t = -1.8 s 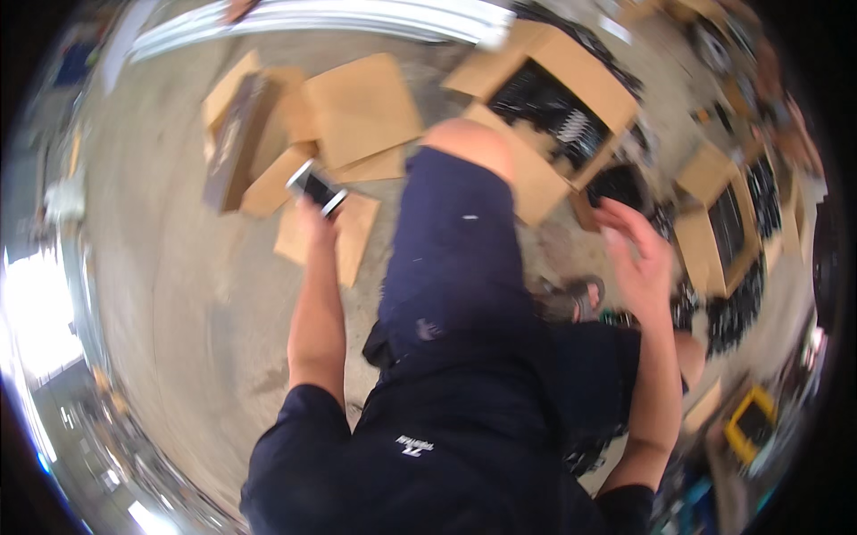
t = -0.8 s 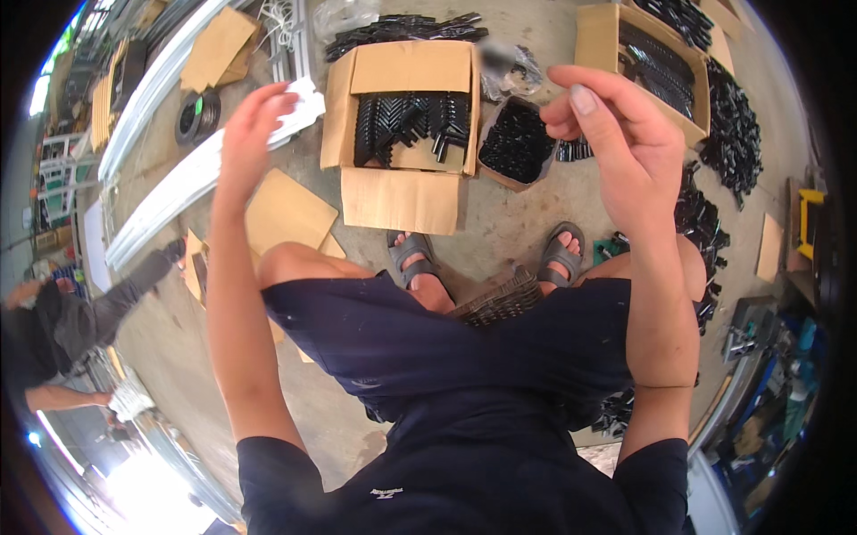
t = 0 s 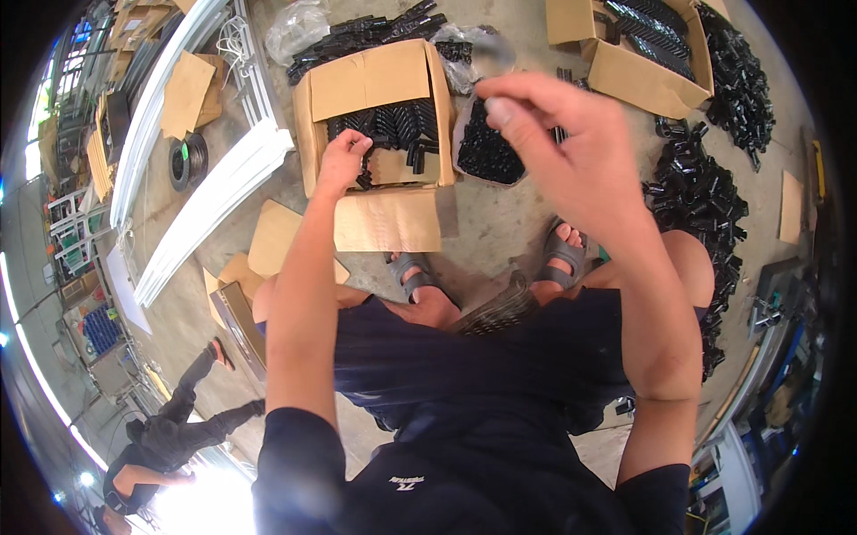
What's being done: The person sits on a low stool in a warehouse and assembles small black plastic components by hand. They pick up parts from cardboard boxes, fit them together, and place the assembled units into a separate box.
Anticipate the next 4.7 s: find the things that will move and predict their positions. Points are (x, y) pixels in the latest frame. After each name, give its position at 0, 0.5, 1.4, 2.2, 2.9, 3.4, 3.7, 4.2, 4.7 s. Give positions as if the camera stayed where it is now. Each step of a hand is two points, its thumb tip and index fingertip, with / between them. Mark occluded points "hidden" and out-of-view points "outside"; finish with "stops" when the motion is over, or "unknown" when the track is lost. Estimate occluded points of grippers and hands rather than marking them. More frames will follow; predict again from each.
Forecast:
black T-shaped pipe joint half: (363, 166) (428, 182) (447, 171) (442, 154) (430, 149) (435, 148) (435, 149) (441, 170) (415, 189)
left hand: (367, 142)/(366, 144) (409, 174)/(437, 166) (397, 158)/(443, 129) (450, 181)/(446, 142) (437, 166)/(434, 140) (433, 163)/(438, 137) (437, 168)/(440, 138) (429, 175)/(443, 158) (412, 198)/(424, 177)
right hand: (496, 110)/(489, 97) (439, 183)/(450, 159) (489, 138)/(479, 129) (491, 139)/(476, 141) (486, 135)/(470, 137) (487, 136)/(467, 140) (482, 136)/(466, 138) (570, 99)/(581, 104) (572, 107)/(583, 105)

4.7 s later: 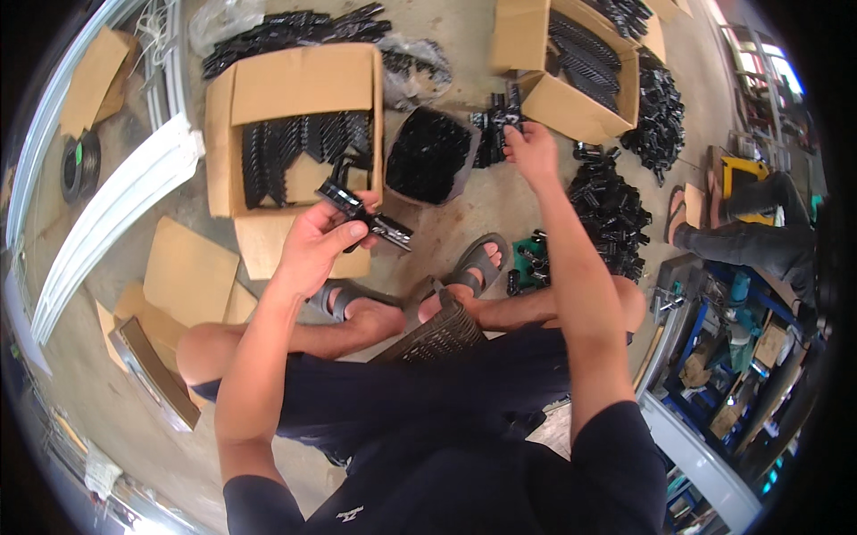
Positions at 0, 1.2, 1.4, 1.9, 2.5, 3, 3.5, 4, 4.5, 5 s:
black T-shaped pipe joint half: (363, 215) (394, 300) (397, 291) (393, 299) (379, 262) (408, 458) (425, 385) (416, 298) (411, 288) (388, 261)
black T-shaped pipe joint half: (509, 120) (403, 309) (408, 302) (398, 307) (382, 271) (413, 460) (429, 390) (423, 302) (418, 293) (394, 265)
left hand: (362, 226)/(370, 202) (373, 296)/(392, 264) (376, 292)/(390, 263) (366, 311)/(391, 277) (365, 262)/(375, 248) (399, 456)/(448, 441) (432, 369)/(449, 334) (422, 316)/(421, 282) (404, 285)/(414, 263) (382, 252)/(393, 240)
right hand: (506, 131)/(514, 129) (443, 335)/(426, 296) (447, 331)/(431, 271) (452, 278)/(403, 304) (426, 266)/(405, 253) (451, 451)/(409, 436) (448, 404)/(440, 361) (430, 301)/(422, 268) (435, 164)/(439, 152) (435, 161)/(436, 158)

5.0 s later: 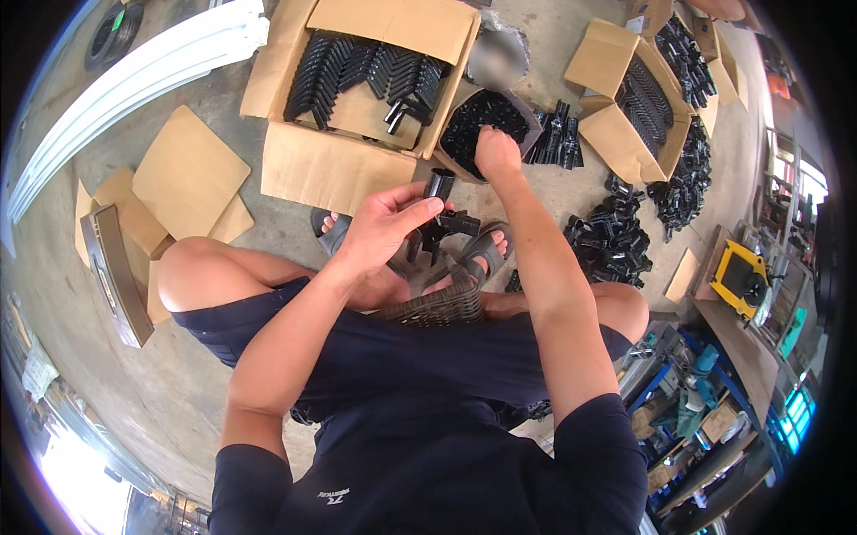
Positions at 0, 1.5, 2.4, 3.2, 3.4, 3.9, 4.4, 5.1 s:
black T-shaped pipe joint half: (435, 214) (424, 223) (440, 243) (451, 320) (445, 328) (476, 347) (461, 291) (411, 222)
black T-shaped pipe joint half: (441, 221) (427, 226) (445, 248) (467, 320) (479, 336) (485, 348) (465, 303) (418, 236)
left hand: (435, 203)/(445, 196) (418, 233)/(409, 224) (444, 261)/(436, 228) (434, 330)/(431, 302) (439, 345)/(432, 316) (462, 357)/(464, 338) (442, 293)/(443, 263) (400, 229)/(395, 202)
right hand: (486, 141)/(487, 140) (437, 237)/(425, 225) (468, 271)/(470, 206) (477, 328)/(477, 287) (487, 338)/(493, 295) (489, 353)/(503, 313) (474, 293)/(477, 254) (416, 208)/(422, 192)

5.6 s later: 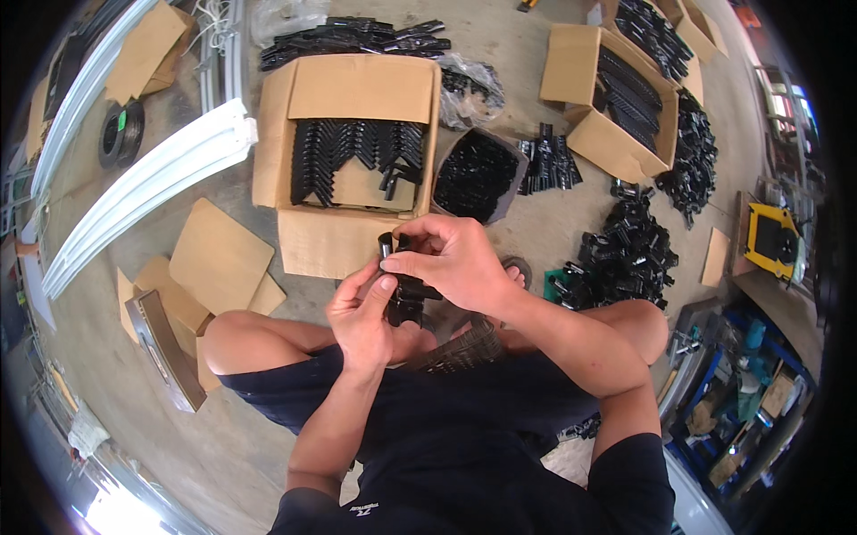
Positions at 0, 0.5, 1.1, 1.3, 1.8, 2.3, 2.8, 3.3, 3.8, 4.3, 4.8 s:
black T-shaped pipe joint half: (394, 272) (396, 287) (419, 411) (400, 456) outside (439, 524) (375, 319) (361, 273) (372, 260) (375, 257) (367, 271)
black T-shaped pipe joint half: (406, 284) (412, 302) (440, 419) (430, 461) outside (454, 526) (400, 339) (372, 282) (385, 262) (391, 263) (378, 276)
left hand: (388, 281)/(376, 257) (395, 292)/(382, 265) (404, 403)/(405, 371) (384, 453)/(390, 420) outside (436, 521)/(416, 510) (368, 325)/(357, 290) (349, 272)/(346, 257) (362, 257)/(364, 242) (367, 257)/(366, 238) (354, 262)/(348, 242)
right hand: (390, 261)/(398, 243) (403, 283)/(405, 256) (418, 416)/(443, 359) (422, 484)/(439, 418) outside outside/(476, 530) (382, 275)/(386, 239) (468, 90)/(469, 86) (478, 82)/(478, 81) (445, 189)/(436, 185) (406, 251)/(403, 235)

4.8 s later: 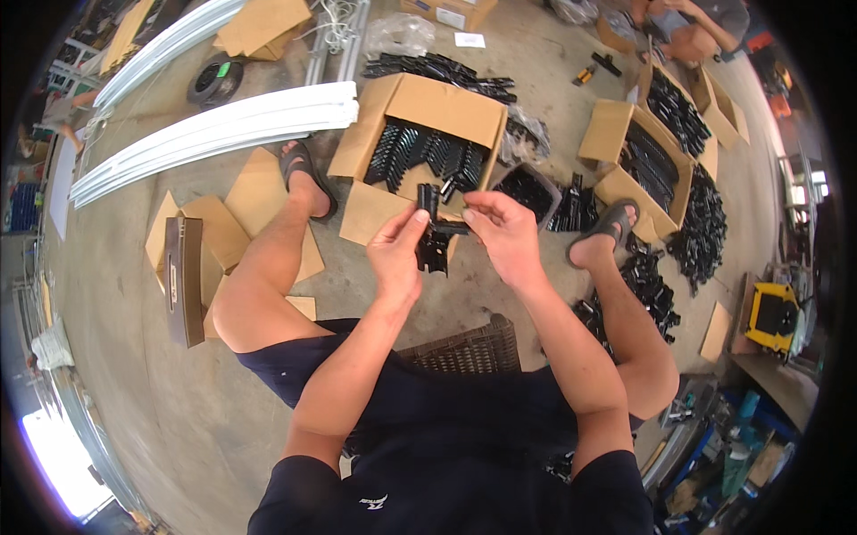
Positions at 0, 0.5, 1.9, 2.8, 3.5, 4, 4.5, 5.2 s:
black T-shaped pipe joint half: (430, 225) (441, 228) (458, 240) stops
black T-shaped pipe joint half: (438, 231) (448, 237) (465, 248) stops
left hand: (422, 214)/(419, 202) (436, 219)/(430, 206) (457, 232)/(453, 218) stops
right hand: (467, 213)/(466, 203) (455, 215)/(455, 215) (474, 233)/(473, 232) (476, 235)/(474, 234) (474, 239)/(477, 238) stops

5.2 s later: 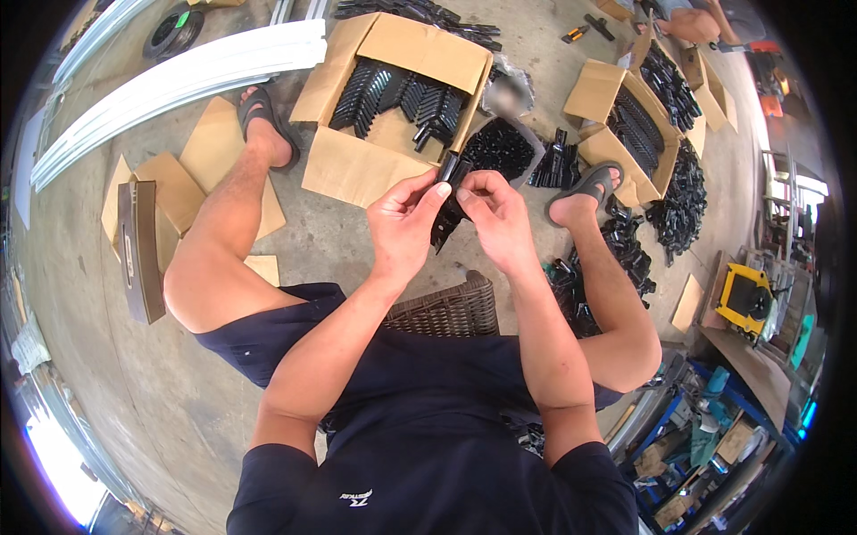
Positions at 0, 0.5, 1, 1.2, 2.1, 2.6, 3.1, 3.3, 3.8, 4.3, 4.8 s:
black T-shaped pipe joint half: (446, 194) (425, 188) (425, 192) (441, 187) (456, 194) (453, 277) (471, 260) (464, 235) (463, 208) (470, 222) (460, 215)
black T-shaped pipe joint half: (454, 205) (433, 195) (432, 196) (479, 185) (468, 199) (470, 285) (477, 266) (472, 240) (471, 215) (476, 230) (466, 224)
left hand: (443, 189)/(440, 169) (416, 171)/(419, 162) (405, 169)/(420, 170) (404, 159)/(435, 155) (459, 221)/(467, 187) (459, 268)/(487, 278) (456, 228)/(482, 226) (472, 258)/(468, 204) (470, 231)/(471, 189) (471, 239)/(474, 206) (466, 221)/(464, 207)
right hand: (462, 193)/(462, 195) (474, 186)/(459, 175) (453, 198)/(451, 176) (501, 172)/(485, 164) (487, 192)/(487, 167) (481, 275)/(461, 223) (486, 271)/(492, 220) (474, 239)/(491, 206) (478, 188)/(491, 201) (496, 218)/(488, 187) (481, 216)/(477, 189)

